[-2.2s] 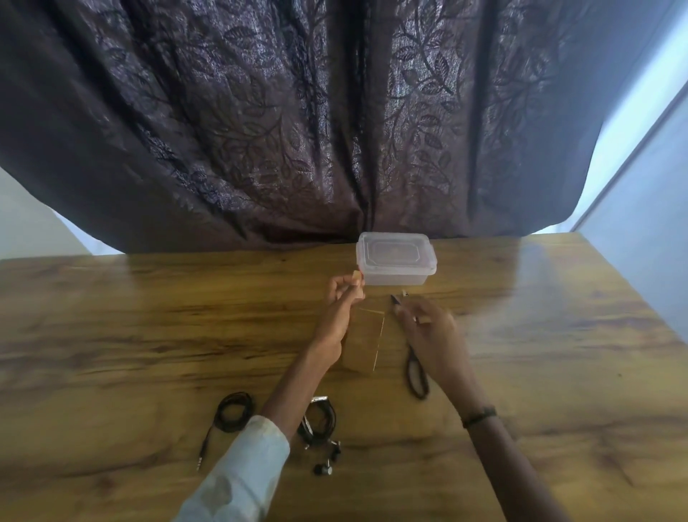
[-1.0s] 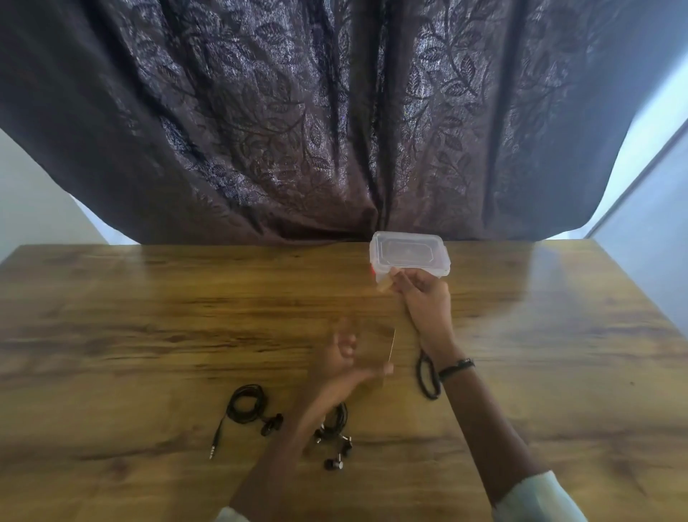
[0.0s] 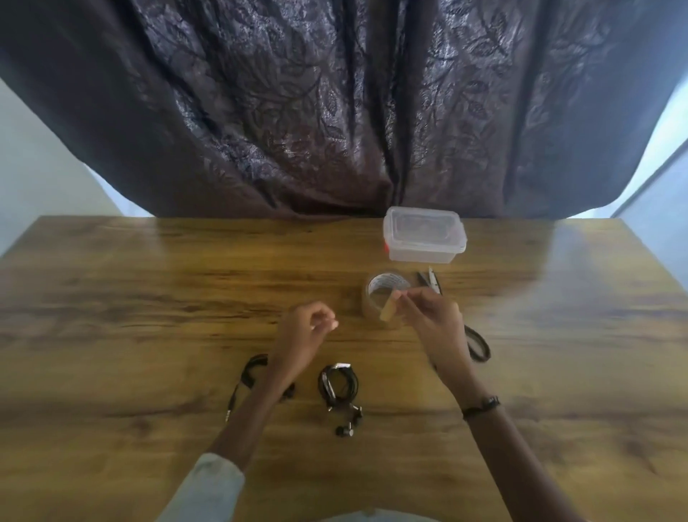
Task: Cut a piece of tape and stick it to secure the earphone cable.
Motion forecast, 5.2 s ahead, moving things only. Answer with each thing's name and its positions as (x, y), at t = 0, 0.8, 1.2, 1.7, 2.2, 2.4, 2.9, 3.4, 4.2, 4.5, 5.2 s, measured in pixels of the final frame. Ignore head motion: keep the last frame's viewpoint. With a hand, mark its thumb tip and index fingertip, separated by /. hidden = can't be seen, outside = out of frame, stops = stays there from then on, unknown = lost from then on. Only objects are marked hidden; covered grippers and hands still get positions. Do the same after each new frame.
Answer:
coiled black and silver earphones: (339, 389) (342, 395) (346, 387) (353, 357) (360, 348) (361, 350) (365, 344) (373, 333) (367, 331) (365, 336) (371, 339)
small piece of brown tape: (389, 308) (368, 333) (373, 334) (367, 315) (364, 303) (362, 300) (362, 300) (370, 284) (366, 279) (369, 286) (378, 286)
left hand: (338, 320)/(337, 315) (350, 369)/(364, 361) (348, 362)/(353, 355) (349, 336)/(356, 322) (363, 326)/(359, 306) (370, 327)/(356, 308) (365, 322)/(366, 293) (371, 303)/(374, 288) (373, 296)/(374, 279) (377, 296)/(377, 283) (383, 293)/(385, 280)
right hand: (397, 293)/(393, 300) (374, 317)/(372, 325) (377, 318)/(376, 324) (376, 308)/(373, 308) (375, 302)/(374, 292) (377, 297)/(374, 289) (377, 294)/(372, 286) (379, 273)/(377, 274) (378, 275)/(374, 268) (377, 280)/(373, 277) (383, 317)/(383, 290)

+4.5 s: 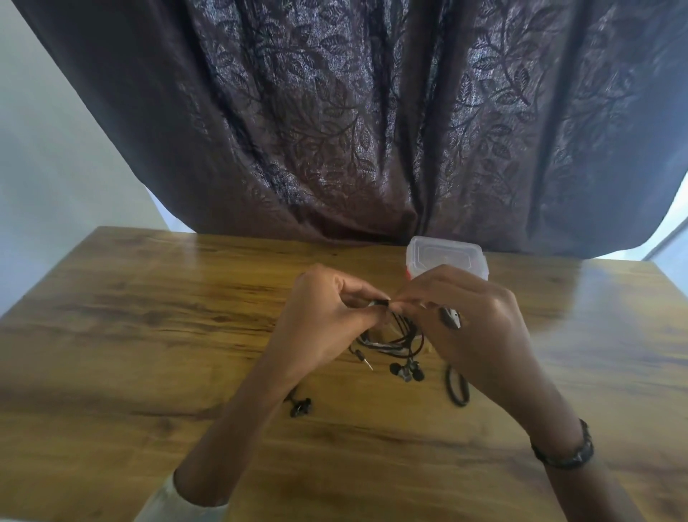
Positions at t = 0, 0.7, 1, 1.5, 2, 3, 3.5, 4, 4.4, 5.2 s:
coiled black and silver earphones: (391, 332) (391, 331) (401, 328) (411, 323) (414, 326) (411, 314) (410, 323) (398, 328) (369, 342) (345, 367)
small piece of brown tape: (391, 305) (400, 304) (404, 300) (416, 296) (421, 294) (419, 275) hidden hidden hidden hidden
left hand: (399, 315)/(399, 302) (404, 312)/(406, 300) (406, 307)/(410, 291) (411, 311)/(427, 284) (421, 301)/(421, 285) (402, 282)/(410, 294) (408, 286)/(416, 300) (398, 297)/(407, 302) (361, 330)/(363, 328) (340, 358)/(333, 355)
right hand: (400, 299)/(396, 296) (404, 334)/(405, 309) (414, 310)/(410, 296) (423, 306)/(419, 293) (426, 312)/(425, 288) (416, 311)/(406, 267) (420, 288)/(417, 306) (405, 298)/(402, 318) (379, 326)/(373, 323) (359, 358)/(356, 355)

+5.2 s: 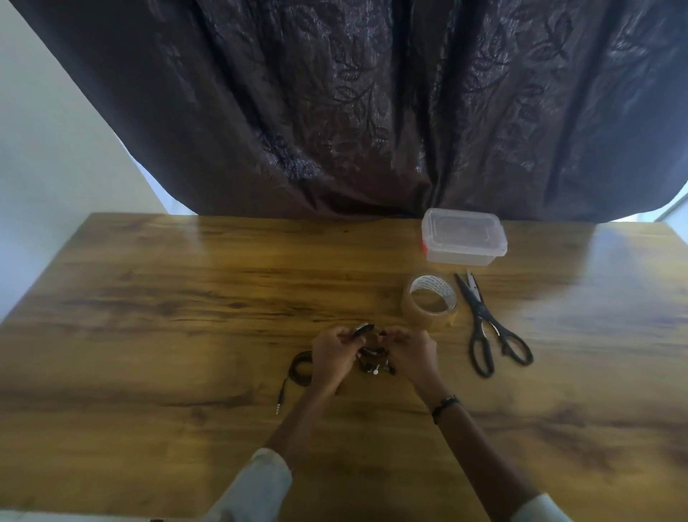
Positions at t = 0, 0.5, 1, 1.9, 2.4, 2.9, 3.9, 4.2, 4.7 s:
brown tape roll: (429, 300) (429, 300) (429, 300) (429, 292) (442, 302) (435, 315) (433, 335) (441, 341) (437, 341)
coiled black and silver earphones: (370, 346) (359, 337) (367, 334) (398, 348) stops
left hand: (365, 338)/(356, 335) (350, 325)/(345, 317) (368, 314)/(362, 298) (453, 318)/(474, 288) (465, 315)/(459, 282) (456, 332)/(446, 295) (452, 311)/(450, 297) (452, 305)/(443, 303) (443, 308)/(440, 305)
right hand: (384, 337)/(380, 334) (379, 328)/(377, 320) (401, 326)/(397, 320) (484, 343)/(501, 334) (466, 314)/(464, 299) (456, 308)/(453, 310) (447, 299)/(449, 297) (448, 300)/(441, 307) (481, 357)/(498, 348)

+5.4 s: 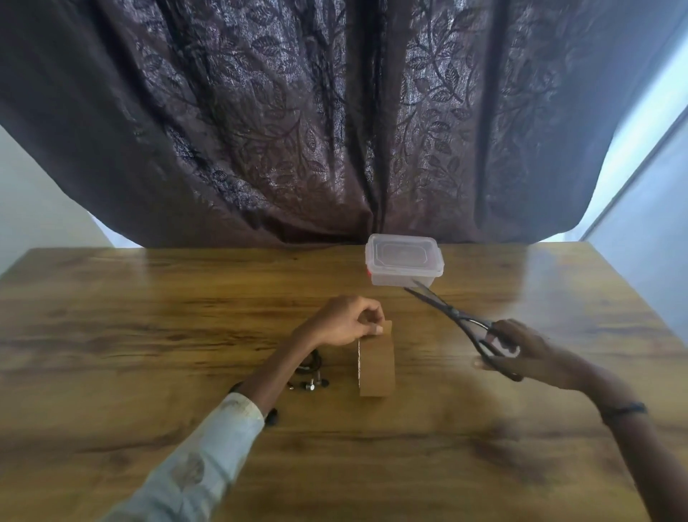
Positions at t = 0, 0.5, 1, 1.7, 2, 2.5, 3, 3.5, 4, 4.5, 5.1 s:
brown tape roll: (376, 364) (376, 366) (375, 370) (378, 371) (380, 372) (380, 362) (380, 357) (382, 366) (382, 366) (381, 360) (380, 338)
black scissors: (460, 317) (461, 338) (434, 343) (421, 338) (421, 338) (425, 334) (429, 327) (437, 354) (430, 335) stops
small piece of brown tape: hidden hidden hidden hidden hidden hidden (384, 313) (372, 300) (368, 294) (366, 294) (346, 295)
left hand: (383, 329)/(383, 326) (382, 332)/(381, 327) (384, 334)/(384, 329) (384, 330)/(382, 326) (385, 331)/(383, 329) (389, 325)/(385, 325) (385, 312)/(383, 312) (372, 302)/(374, 307) (367, 295)/(368, 300) (368, 294)/(369, 298) (346, 299)/(342, 300)
right hand: (480, 365)/(492, 348) (501, 368)/(489, 337) (472, 379)/(473, 351) (456, 371)/(460, 344) (455, 365)/(443, 332) (461, 360)/(477, 346) (459, 344)/(460, 340) (462, 387)/(469, 379) (435, 362)/(458, 353) (372, 383)/(379, 374) (371, 384)/(364, 353)

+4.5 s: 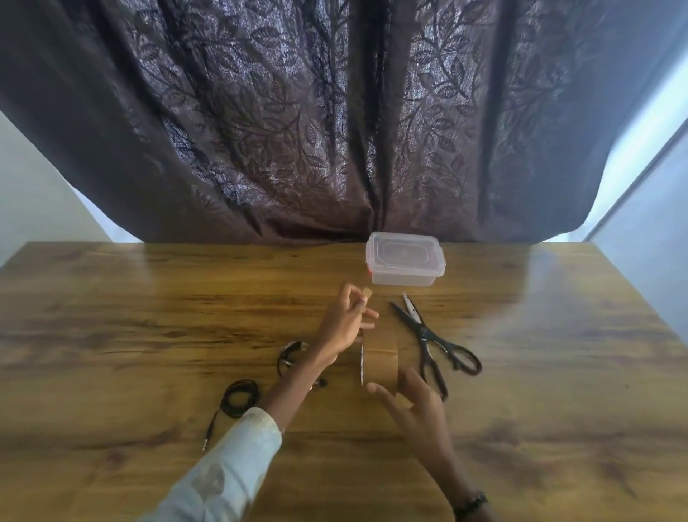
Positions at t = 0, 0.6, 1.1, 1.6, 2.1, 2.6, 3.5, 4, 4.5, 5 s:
brown tape roll: (380, 362) (379, 338) stops
coiled black earphones: (240, 398) (240, 398) (240, 398) (240, 398) (243, 399) (244, 390) (245, 370) (250, 364) (252, 354) (248, 351)
small piece of brown tape: (365, 294) (346, 294) (326, 343) (265, 376) (253, 368) (252, 361) (247, 341) (252, 331) (252, 321) (246, 328)
left hand: (368, 294)/(369, 298) (345, 299)/(341, 299) (328, 340)/(323, 339) (265, 376)/(265, 378) (238, 386)/(235, 369) (238, 379)/(239, 374) (239, 356)/(246, 344) (251, 346)/(253, 336) (242, 337)/(249, 318) (250, 336)/(248, 320)
right hand: (371, 385)/(377, 375) (369, 384)/(363, 354) (334, 338)/(328, 340) (283, 364)/(272, 373) (265, 359)/(261, 363) (265, 351)/(261, 354) (256, 339)/(251, 343) (258, 330)/(255, 333) (262, 323)/(258, 322) (255, 319)/(253, 317)

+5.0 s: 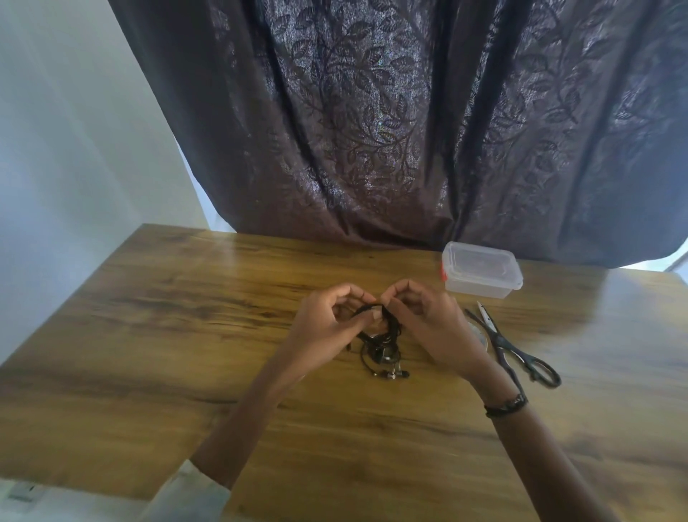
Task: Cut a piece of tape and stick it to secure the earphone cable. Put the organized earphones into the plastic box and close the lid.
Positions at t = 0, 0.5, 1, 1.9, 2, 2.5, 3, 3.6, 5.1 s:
coiled black earphones: (380, 328) (373, 338) (377, 336) (369, 335) (375, 333) (379, 339) (393, 330) (399, 321) (340, 367)
small piece of brown tape: (377, 309) (380, 311) (377, 310) (374, 299) (380, 299) (383, 300) (394, 305) (398, 303) hidden
left hand: (384, 316)/(380, 302) (378, 319)/(379, 315) (374, 306)/(377, 307) (371, 291)/(379, 296) (373, 290)/(379, 292) (378, 293)/(385, 295) (394, 312)/(399, 288) (394, 304)/(397, 287) (361, 309)/(355, 305)
right hand: (385, 302)/(382, 301) (381, 308)/(379, 309) (384, 304)/(382, 304) (383, 319)/(371, 311) (397, 310)/(389, 300) (385, 309)/(381, 299) (399, 310)/(392, 305) (399, 306)/(399, 299) (378, 303)/(383, 318)

